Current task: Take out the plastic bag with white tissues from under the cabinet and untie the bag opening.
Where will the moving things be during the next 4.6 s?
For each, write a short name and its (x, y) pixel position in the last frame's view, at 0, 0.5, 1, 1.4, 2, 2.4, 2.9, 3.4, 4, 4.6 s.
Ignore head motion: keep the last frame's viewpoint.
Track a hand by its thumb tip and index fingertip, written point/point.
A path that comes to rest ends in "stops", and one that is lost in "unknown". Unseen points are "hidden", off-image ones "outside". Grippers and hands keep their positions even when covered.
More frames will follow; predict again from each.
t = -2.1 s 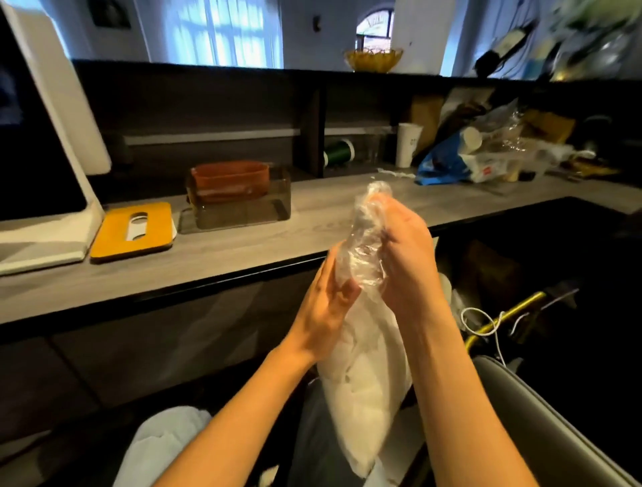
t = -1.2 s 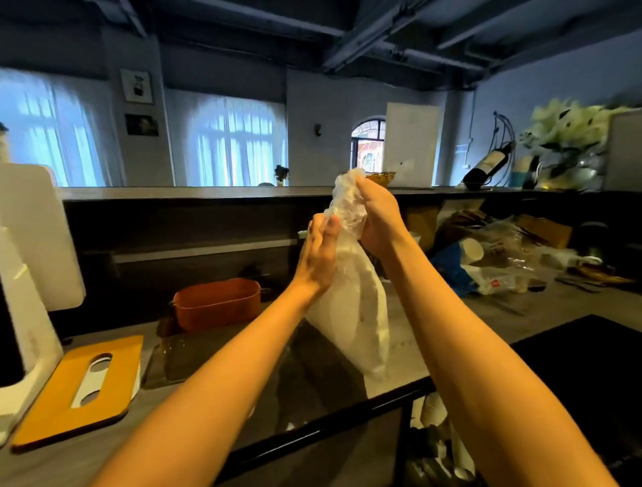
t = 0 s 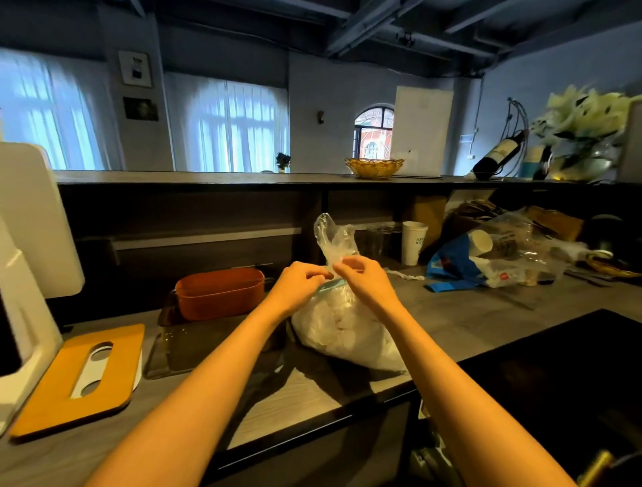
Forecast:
clear plastic bag of tissues: (343, 316) (345, 309) (347, 312) (370, 297) (377, 284) (377, 284) (377, 284) (377, 284) (376, 292) (383, 282)
light blue sealing clip: (333, 284) (331, 274) (306, 275) (327, 288) (340, 299) (337, 300) (339, 303) (345, 292) (384, 276) (414, 290)
left hand: (321, 276)/(333, 273) (309, 267)/(313, 266) (300, 273)/(308, 268) (312, 284)/(321, 284) (328, 301)/(334, 295) (325, 301)/(333, 294) (327, 302)/(335, 299) (325, 295)/(335, 294) (348, 276)/(338, 266) (343, 292)/(351, 297)
right hand: (334, 262)/(339, 259) (358, 259)/(376, 263) (309, 273)/(306, 276) (336, 296)/(334, 284) (346, 297)/(344, 290) (342, 300)/(342, 296) (341, 303)/(340, 295) (354, 289)/(350, 277) (393, 245)/(394, 242) (450, 256)/(445, 264)

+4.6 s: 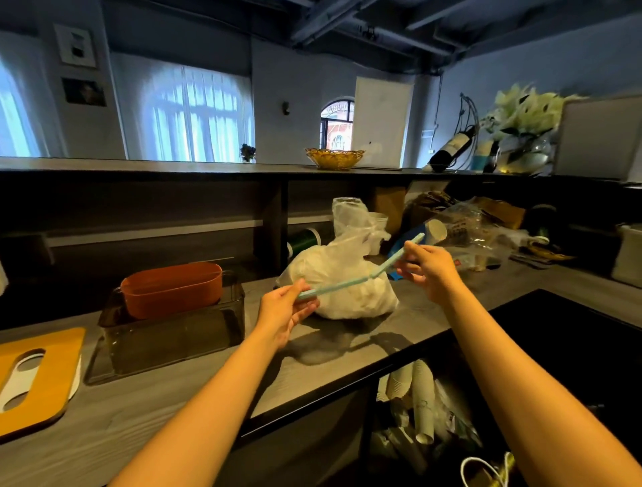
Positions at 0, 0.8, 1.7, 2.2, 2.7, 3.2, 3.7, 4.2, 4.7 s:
clear plastic bag of tissues: (341, 271) (335, 283) (335, 283) (335, 283) (329, 289) (361, 284) (354, 292) (340, 299) (339, 296)
light blue sealing clip: (369, 277) (285, 330) (273, 317) (250, 322) stops
left hand: (301, 283)/(310, 287) (269, 304)/(283, 310) (233, 321)/(246, 324) (244, 323)/(260, 327) (293, 301)/(308, 294) (354, 233)/(359, 236) (315, 230)/(317, 245) (306, 228)/(315, 242) (286, 218)/(306, 243)
right hand: (404, 244)/(400, 251) (291, 321)/(284, 310) (284, 327)/(278, 330) (295, 291)/(293, 276) (345, 278)/(351, 261) (366, 205)/(361, 188) (396, 209)/(393, 200) (343, 255)/(340, 273) (386, 244)/(372, 252)

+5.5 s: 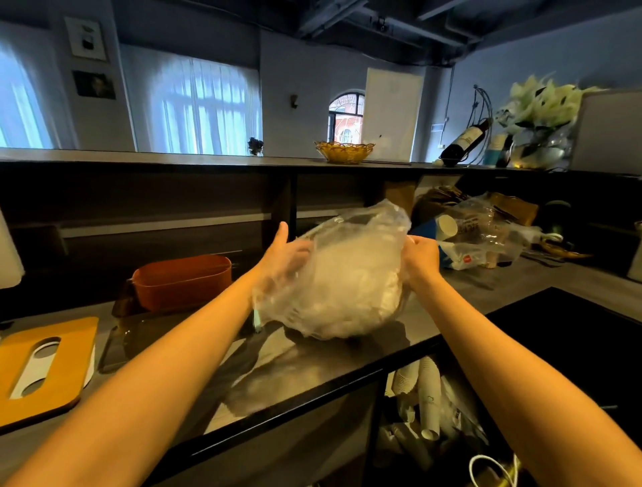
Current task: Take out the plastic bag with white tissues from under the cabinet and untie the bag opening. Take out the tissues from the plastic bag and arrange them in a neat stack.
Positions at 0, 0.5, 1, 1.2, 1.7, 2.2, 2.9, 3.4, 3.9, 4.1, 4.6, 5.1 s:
clear plastic bag of tissues: (341, 276) (352, 302) (340, 298) (334, 288) (329, 279) (322, 308) (329, 297) (327, 286) (326, 284) (329, 285) (328, 280) (327, 278)
right hand: (395, 238)/(404, 251) (394, 236)/(394, 256) (375, 234)/(375, 241) (371, 231)/(370, 237) (364, 220)/(363, 224) (349, 259)/(358, 263) (359, 258)/(363, 258) (332, 290)/(338, 277) (345, 273)/(351, 283) (351, 255)/(348, 257) (328, 274)/(331, 261) (323, 319)/(331, 297)

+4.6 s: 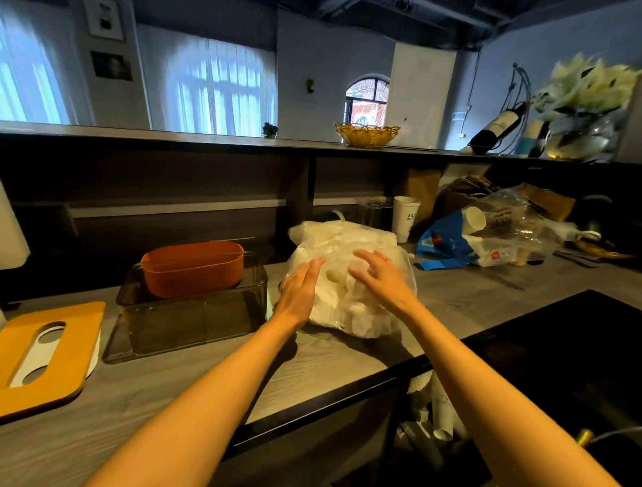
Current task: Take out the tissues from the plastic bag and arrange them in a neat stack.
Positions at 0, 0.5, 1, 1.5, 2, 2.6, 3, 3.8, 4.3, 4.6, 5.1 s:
bunch of white tissues: (346, 301) (346, 301) (352, 300) (320, 279) (308, 302) (312, 299) (315, 296) (310, 300) (316, 299) (318, 300) (322, 296)
left hand: (318, 261)/(329, 256) (316, 268)/(326, 268) (327, 292)/(333, 279) (280, 270)/(305, 268) (317, 290)/(307, 283) (308, 287)/(292, 279) (311, 291)/(297, 279) stops
right hand: (348, 267)/(351, 253) (341, 316)/(350, 292) (369, 286)/(372, 287) (329, 241)/(321, 257) (318, 266)/(312, 277) (356, 273)/(339, 287) (323, 348)/(329, 346) (325, 280)/(331, 265) (347, 257)/(341, 256) (319, 271)/(325, 257) (355, 236)/(351, 240)

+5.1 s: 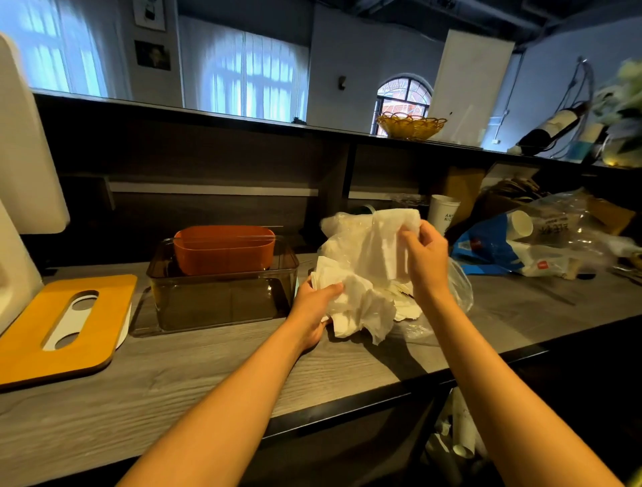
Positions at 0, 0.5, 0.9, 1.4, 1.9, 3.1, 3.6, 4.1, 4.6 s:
bunch of white tissues: (359, 289) (357, 303) (357, 299) (358, 302) (369, 294) (354, 275) (363, 271) (358, 276) (362, 265)
left hand: (344, 285)/(335, 273) (340, 286)/(332, 275) (337, 281)/(329, 270) (346, 288)/(337, 272) (340, 286)/(329, 270) (358, 286)/(352, 278) (352, 277)/(356, 275) (333, 264)/(353, 269) (352, 280)/(342, 277)
right hand: (400, 228)/(394, 232) (370, 293)/(371, 290) (395, 288)/(393, 284) (365, 297)/(370, 288) (415, 283)/(416, 278) (359, 235)/(357, 245) (384, 222)/(379, 235) (367, 234)/(361, 241) (379, 222)/(375, 228)

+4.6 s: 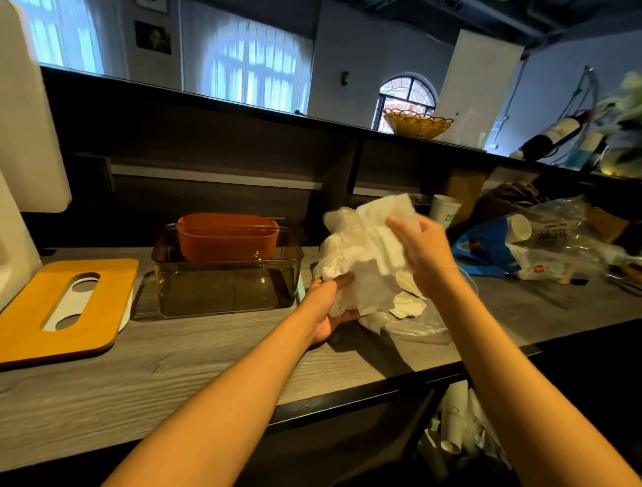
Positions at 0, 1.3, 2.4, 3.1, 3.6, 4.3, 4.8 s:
bunch of white tissues: (367, 259) (360, 280) (357, 283) (359, 284) (362, 281) (362, 287) (366, 282)
left hand: (356, 274)/(345, 271) (356, 274)/(342, 265) (341, 270)/(333, 260) (338, 270)/(332, 263) (337, 269)/(332, 261) (350, 268)/(340, 260) (345, 273)/(337, 258)
right hand: (388, 217)/(384, 224) (386, 273)/(382, 274) (376, 272)/(379, 268) (390, 271)/(388, 266) (407, 267)/(411, 257) (381, 272)/(374, 265) (420, 268)/(424, 260)

